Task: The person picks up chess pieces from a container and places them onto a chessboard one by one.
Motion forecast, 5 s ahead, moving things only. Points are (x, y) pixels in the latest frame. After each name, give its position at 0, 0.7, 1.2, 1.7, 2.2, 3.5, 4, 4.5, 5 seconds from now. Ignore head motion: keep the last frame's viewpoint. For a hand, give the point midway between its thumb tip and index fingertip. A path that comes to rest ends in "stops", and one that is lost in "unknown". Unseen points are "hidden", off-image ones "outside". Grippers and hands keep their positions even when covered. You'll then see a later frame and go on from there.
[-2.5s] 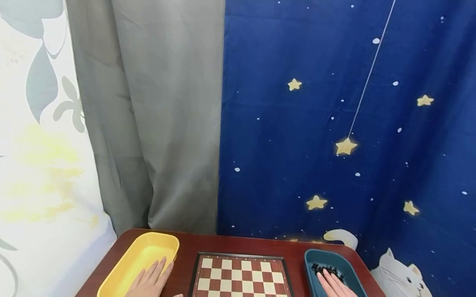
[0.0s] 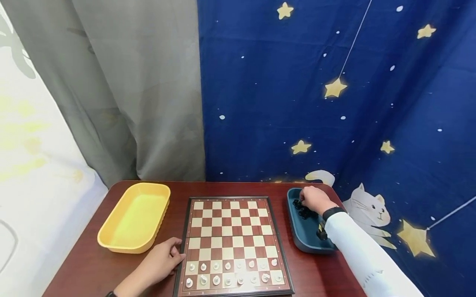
black chess rook: hidden (281, 181) (232, 190) (201, 195) (198, 201) stops
right hand: (306, 203) (285, 182) (234, 189) (204, 194) (202, 199) (220, 197) (273, 190) (312, 194) (317, 197)

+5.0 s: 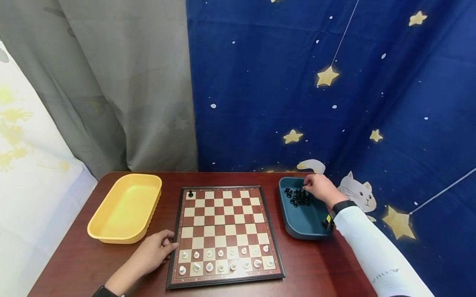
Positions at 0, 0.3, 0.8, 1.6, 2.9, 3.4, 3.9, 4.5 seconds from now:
black chess knight: hidden hidden hidden hidden (271, 179) (234, 180) (203, 189) (200, 191)
right hand: (308, 186) (308, 186) (304, 189) (292, 189) (274, 177) (237, 179) (207, 186) (203, 189)

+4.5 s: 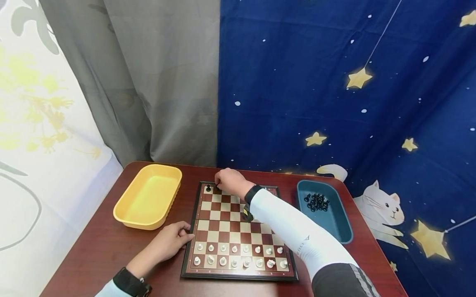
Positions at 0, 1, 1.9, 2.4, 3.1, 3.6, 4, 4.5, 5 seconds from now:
right hand: (221, 185) (250, 186) (324, 198) (327, 199) (328, 196) (329, 195) (327, 195) (333, 193) (332, 198)

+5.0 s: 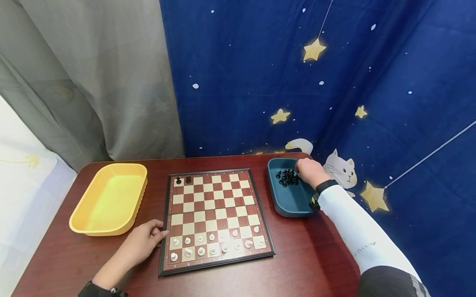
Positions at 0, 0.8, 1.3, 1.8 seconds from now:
black chess bishop: hidden hidden (276, 163) (233, 162)
right hand: (301, 173) (300, 172) (279, 161) (238, 158)

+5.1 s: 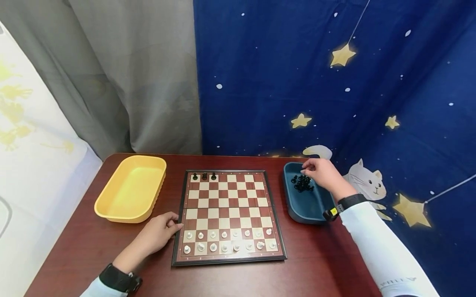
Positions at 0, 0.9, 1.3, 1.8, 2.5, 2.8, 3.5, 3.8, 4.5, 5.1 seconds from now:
black chess queen: hidden (296, 179) (293, 174) (274, 170) (228, 171) (222, 175) stops
right hand: (306, 170) (297, 176) (296, 169) (277, 166) (229, 167) (224, 171) (223, 174) (230, 170) (284, 171) (304, 178)

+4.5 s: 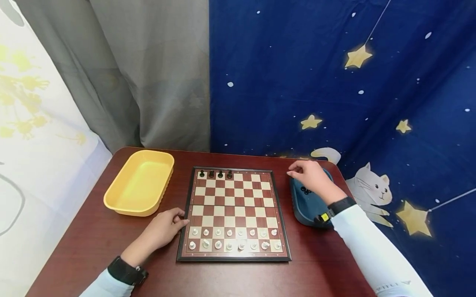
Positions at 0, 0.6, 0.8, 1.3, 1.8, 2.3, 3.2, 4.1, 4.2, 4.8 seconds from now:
black chess king: hidden hidden hidden (305, 186) (302, 179) (271, 169) (240, 174) stops
right hand: (292, 172) (311, 180) (311, 182) (309, 184) (307, 175) (275, 167) (243, 171) (242, 171) (245, 169) (315, 170)

